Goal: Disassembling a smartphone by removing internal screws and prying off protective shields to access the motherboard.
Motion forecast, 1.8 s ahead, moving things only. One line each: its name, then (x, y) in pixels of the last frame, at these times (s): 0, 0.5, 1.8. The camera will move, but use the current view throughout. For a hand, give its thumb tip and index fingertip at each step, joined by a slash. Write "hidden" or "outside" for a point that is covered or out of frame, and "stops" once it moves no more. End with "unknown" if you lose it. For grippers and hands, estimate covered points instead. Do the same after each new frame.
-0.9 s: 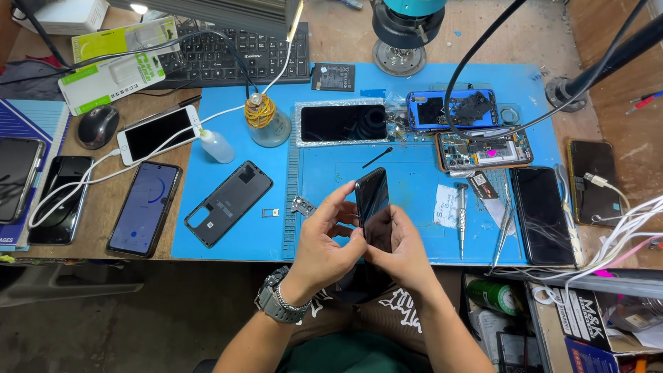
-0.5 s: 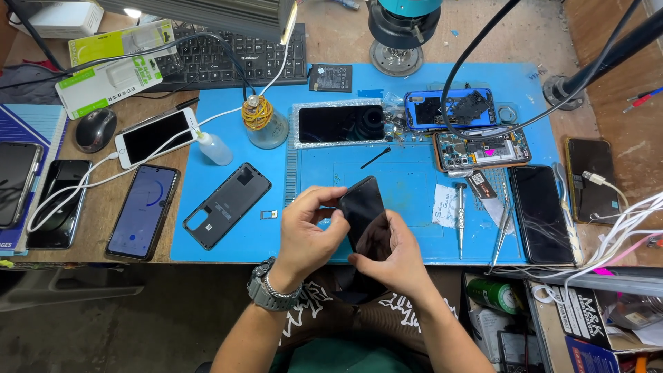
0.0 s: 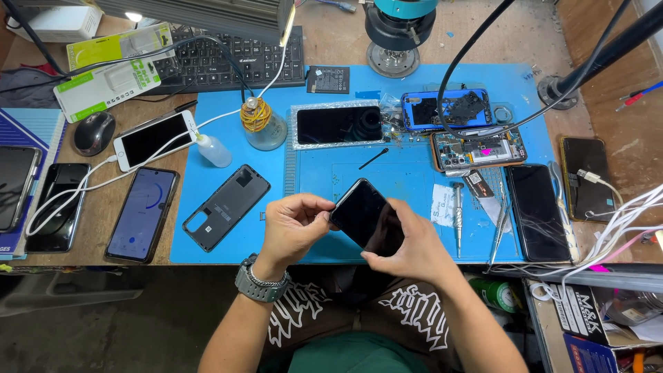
left hand: (331, 214)/(336, 203) (333, 230)/(349, 189) (336, 214)/(340, 214)
right hand: (368, 254)/(381, 207) (384, 257)/(382, 207) (387, 245)/(376, 212)

